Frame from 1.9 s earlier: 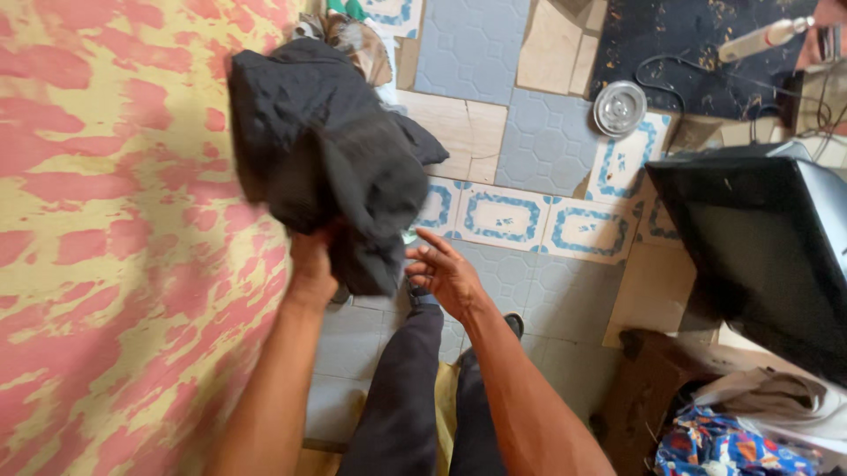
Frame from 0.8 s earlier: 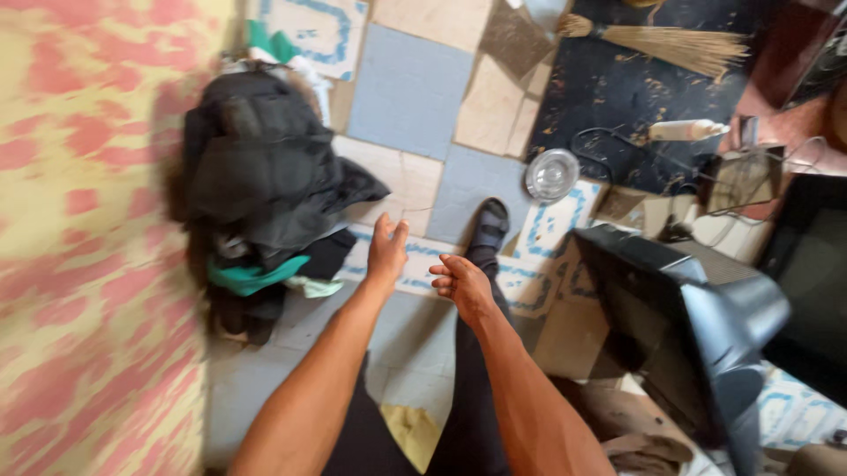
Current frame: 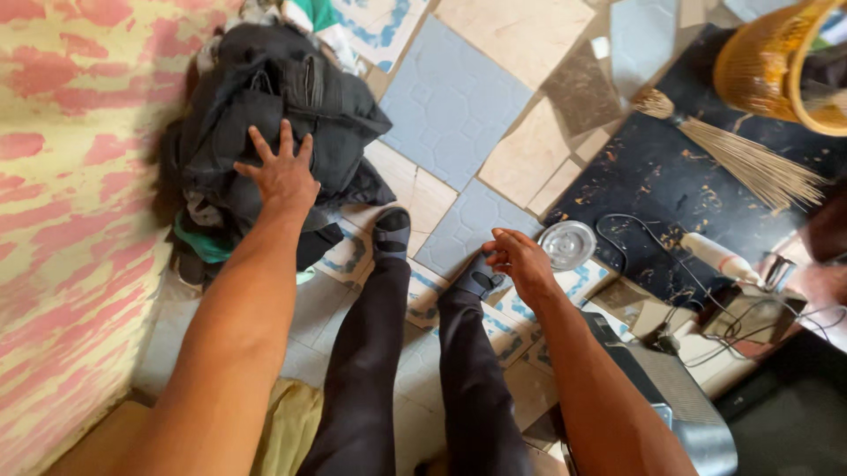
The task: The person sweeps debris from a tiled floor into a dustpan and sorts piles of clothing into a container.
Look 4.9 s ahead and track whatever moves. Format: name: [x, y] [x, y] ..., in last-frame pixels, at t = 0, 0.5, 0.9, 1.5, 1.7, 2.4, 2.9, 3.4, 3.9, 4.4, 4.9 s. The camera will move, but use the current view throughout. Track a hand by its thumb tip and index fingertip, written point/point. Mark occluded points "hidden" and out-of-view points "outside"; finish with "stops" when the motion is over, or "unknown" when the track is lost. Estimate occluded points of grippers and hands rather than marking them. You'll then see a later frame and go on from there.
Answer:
black trousers: [275, 126] [255, 132] [263, 134] [252, 121] stops
straw hand broom: [728, 152] [728, 152] [728, 152] [728, 152] [728, 152] [614, 114] [600, 192] [522, 280] [485, 349] [430, 402] [421, 388]
left hand: [317, 190]/[306, 138] [254, 171]/[216, 147] [262, 168]/[233, 140] [471, 181]/[479, 154] [588, 157]/[597, 147] [620, 131]/[627, 131] [547, 243]/[557, 234] [496, 373]/[495, 363] [391, 376]/[395, 362] [354, 379]/[363, 365] [332, 432]/[343, 417]
right hand: [500, 233]/[493, 233] [411, 210]/[411, 213] [425, 225]/[422, 227] [549, 247]/[536, 246] [585, 254]/[570, 250] [582, 274]/[568, 271] [569, 291]/[555, 284] [512, 367]/[508, 357] [463, 377]/[461, 384] [394, 440]/[393, 438] [378, 461]/[391, 449]

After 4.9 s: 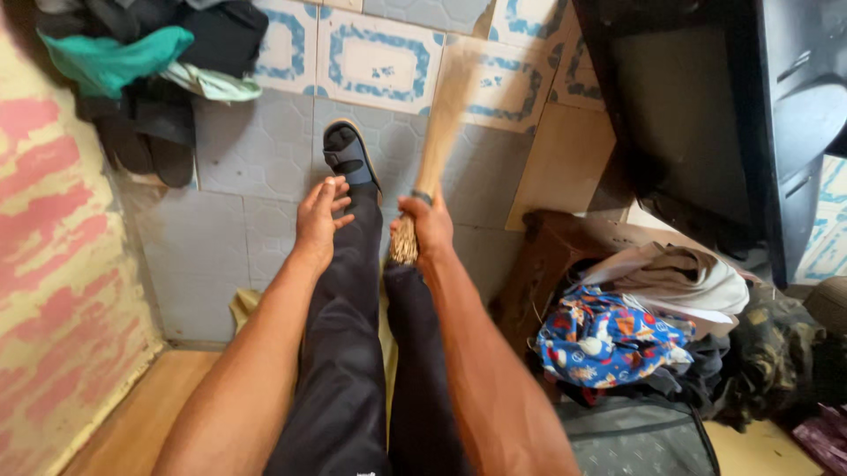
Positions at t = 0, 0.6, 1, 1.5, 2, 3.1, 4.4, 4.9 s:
straw hand broom: [437, 152] [411, 144] [389, 235] [198, 322] [296, 150] [355, 101] outside [393, 74]
left hand: [329, 181]/[343, 179] [307, 263]/[324, 253] [230, 325]/[253, 309] [123, 377]/[142, 353] [148, 379]/[174, 351] [180, 243]/[229, 214] [74, 39]/[148, 35] outside
right hand: [406, 204]/[419, 193] [392, 221]/[396, 208] [400, 287]/[400, 272] [215, 372]/[206, 352] [266, 232]/[270, 225] [372, 168]/[356, 161] outside [311, 37]/[322, 42]

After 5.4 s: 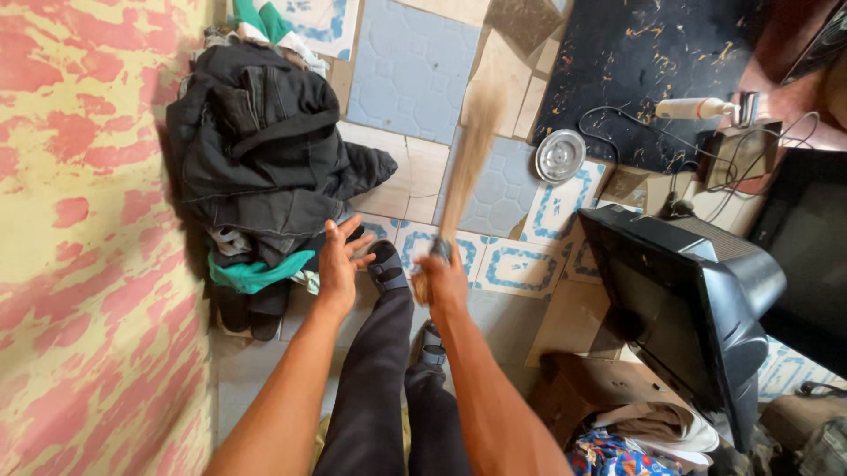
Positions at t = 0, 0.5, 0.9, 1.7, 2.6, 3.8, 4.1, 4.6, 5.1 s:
straw hand broom: [461, 185] [486, 136] [529, 135] [588, 48] [601, 182] [636, 81] [658, 53] [801, 38] [715, 51]
left hand: [327, 223]/[354, 216] [320, 200]/[349, 195] [367, 184]/[389, 183] [520, 78]/[519, 96] [566, 100]/[556, 120] [586, 45]/[573, 71] outside/[553, 8] [565, 7]/[554, 37] outside/[568, 31]
right hand: [424, 258]/[438, 239] [471, 206]/[480, 188] [505, 173]/[508, 169] [579, 133]/[587, 112] [577, 213]/[576, 216] [618, 154]/[622, 144] [639, 112]/[639, 109] [738, 67]/[726, 77] [670, 96]/[669, 97]

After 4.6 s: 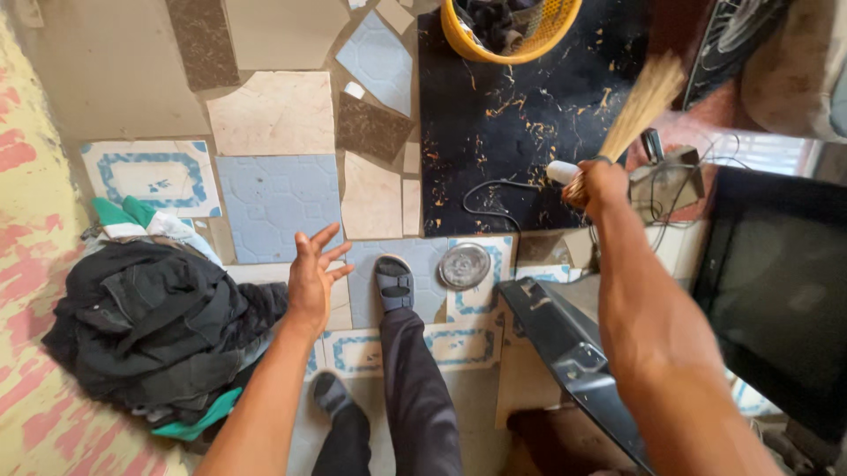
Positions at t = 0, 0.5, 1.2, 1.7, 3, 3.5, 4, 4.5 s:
straw hand broom: [629, 126] [525, 173] [594, 85] [516, 181] [289, 279] [213, 244] [71, 170] outside
left hand: [296, 240]/[331, 229] [306, 228]/[343, 218] [295, 203]/[328, 195] [290, 238]/[326, 228] [99, 389]/[159, 339] [55, 397]/[117, 343] outside/[32, 341] outside/[35, 347]
right hand: [574, 163]/[570, 170] [488, 229]/[496, 221] [569, 161]/[580, 148] [484, 250]/[495, 239] [326, 287]/[327, 267] [275, 266]/[265, 252] [137, 218]/[144, 190] [1, 190]/[15, 175]

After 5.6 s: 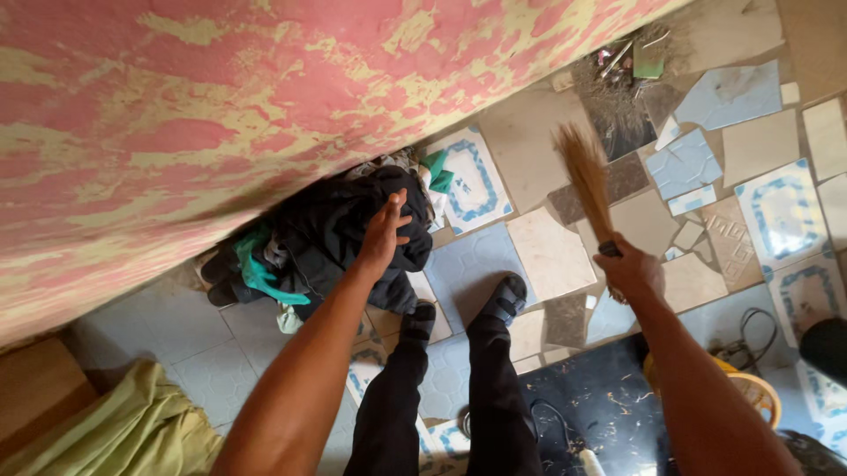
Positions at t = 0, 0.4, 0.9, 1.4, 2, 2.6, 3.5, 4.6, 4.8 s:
straw hand broom: [593, 198] [507, 285] [519, 224] [559, 162] [600, 148] [656, 190] [633, 280] [619, 255] [691, 281]
left hand: [392, 201]/[401, 193] [422, 199]/[431, 193] [420, 207]/[436, 201] [456, 207]/[472, 204] [471, 217]/[483, 214] [535, 182]/[543, 191] [600, 73]/[585, 109] [629, 195]/[613, 206] [658, 175]/[634, 188]
right hand: [588, 262]/[602, 241] [544, 324]/[544, 311] [539, 262]/[544, 250] [574, 219]/[580, 203] [618, 202]/[619, 193] [654, 261]/[654, 251] [575, 282]/[590, 293] [586, 286]/[592, 280] [630, 318]/[647, 312]

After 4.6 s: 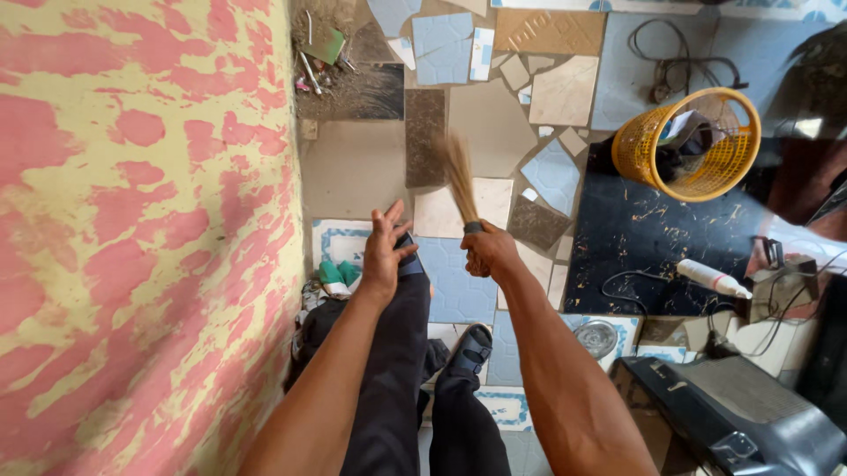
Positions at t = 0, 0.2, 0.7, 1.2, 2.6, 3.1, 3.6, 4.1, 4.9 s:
straw hand broom: [463, 196] [514, 159] [398, 147] [542, 240] [769, 303] outside [835, 260] [805, 233] outside
metal dustpan: [783, 288] [783, 288] [783, 288] [783, 288] [783, 288] [783, 288] [783, 288] [778, 291] [845, 282]
left hand: [375, 215]/[398, 203] [356, 201]/[383, 190] [291, 174]/[326, 169] [321, 163]/[354, 165] [729, 379]/[715, 349] [820, 312]/[815, 285] [811, 282]/[799, 266] [781, 249]/[773, 231] outside
right hand: [472, 246]/[474, 232] [510, 242]/[523, 211] [407, 207]/[414, 189] [510, 286]/[530, 271] [712, 419]/[714, 371] [817, 334]/[796, 308] [782, 306]/[771, 299] [743, 249]/[743, 245] outside

